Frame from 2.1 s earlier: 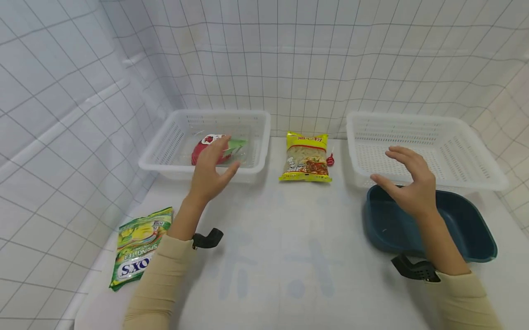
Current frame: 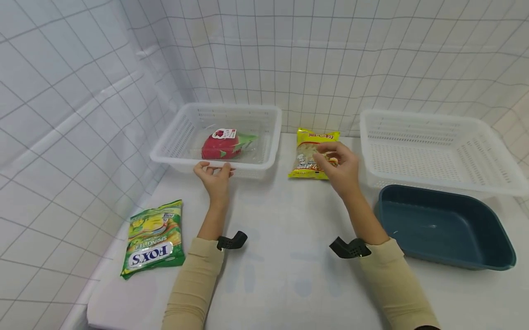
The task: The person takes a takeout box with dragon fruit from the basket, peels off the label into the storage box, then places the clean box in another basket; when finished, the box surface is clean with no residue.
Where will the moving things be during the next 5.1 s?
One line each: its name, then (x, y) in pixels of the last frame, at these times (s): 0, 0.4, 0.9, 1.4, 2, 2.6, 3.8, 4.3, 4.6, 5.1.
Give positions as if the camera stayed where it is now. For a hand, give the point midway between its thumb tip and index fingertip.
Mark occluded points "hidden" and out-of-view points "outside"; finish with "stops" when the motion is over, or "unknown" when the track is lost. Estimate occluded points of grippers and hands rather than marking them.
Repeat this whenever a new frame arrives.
clear takeout box with dragon fruit: (231, 143) (231, 143) (231, 143) (231, 143) (231, 143) (223, 143) (224, 135) (231, 126) (236, 122) (250, 118)
white and red fruit label: (224, 134) (224, 134) (224, 134) (224, 134) (224, 134) (216, 134) (217, 126) (224, 115) (228, 111) (248, 106)
right hand: (309, 151) (288, 138) (266, 121) (250, 120) (241, 133) (237, 139) (243, 125) (253, 116) (260, 114) (281, 111)

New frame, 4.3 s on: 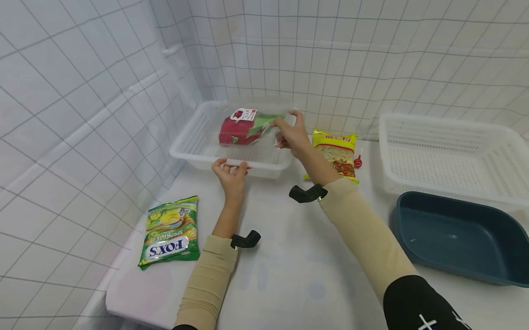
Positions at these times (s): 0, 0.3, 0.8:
clear takeout box with dragon fruit: (251, 126) (257, 121) (271, 118)
white and red fruit label: (244, 115) (249, 110) (269, 106)
right hand: (272, 116) (279, 114) (300, 112)

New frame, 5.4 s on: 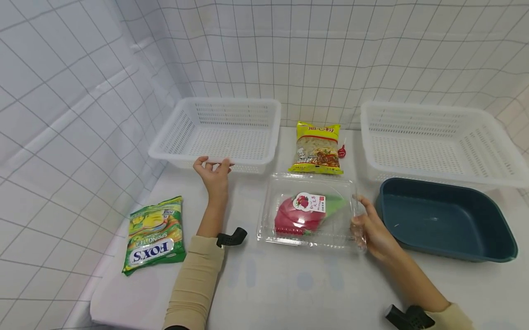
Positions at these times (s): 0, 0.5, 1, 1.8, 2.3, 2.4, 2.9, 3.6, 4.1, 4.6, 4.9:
white and red fruit label: (309, 203) (309, 202) (308, 202) (308, 202) (308, 202) (308, 202) (308, 203) (308, 203) (307, 203) (311, 197) (317, 196)
left hand: (209, 158) (209, 158) (222, 163) (255, 191) (259, 196) stops
right hand: (344, 209) (345, 209) (347, 203) (320, 198) (312, 200) (313, 201) (313, 202) (310, 197) (310, 195) (317, 190) (324, 187)

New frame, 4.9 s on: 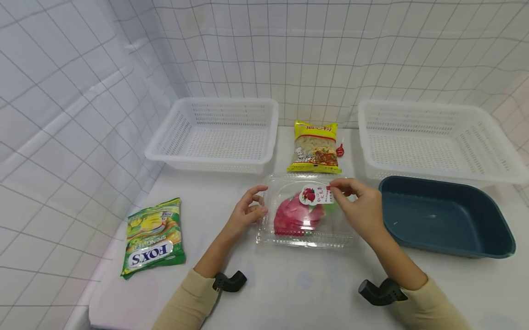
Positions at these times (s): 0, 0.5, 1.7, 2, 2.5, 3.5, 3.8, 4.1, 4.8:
white and red fruit label: (317, 195) (341, 192) (403, 203) (410, 206) (402, 215) (397, 222) stops
right hand: (323, 186) (350, 185) (416, 197) (421, 199) (408, 208) (401, 215) (403, 214) (406, 211) (419, 205)

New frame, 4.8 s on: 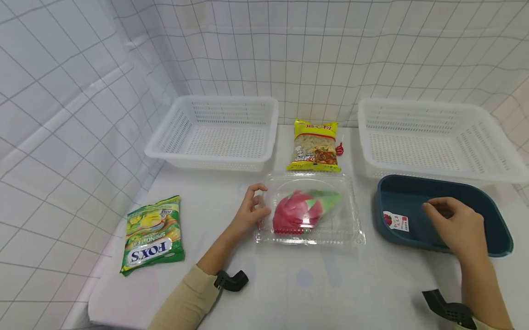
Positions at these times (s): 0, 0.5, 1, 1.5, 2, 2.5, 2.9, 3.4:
clear takeout box with dragon fruit: (309, 210) (304, 216) (311, 197) (328, 177) (343, 157) (356, 143) (369, 137) (382, 131)
left hand: (260, 199) (256, 197) (260, 178) (272, 158) (282, 140) (298, 125) (310, 118) (321, 114)
right hand: (418, 204) (424, 191) (435, 182) (445, 177) (459, 173) stops

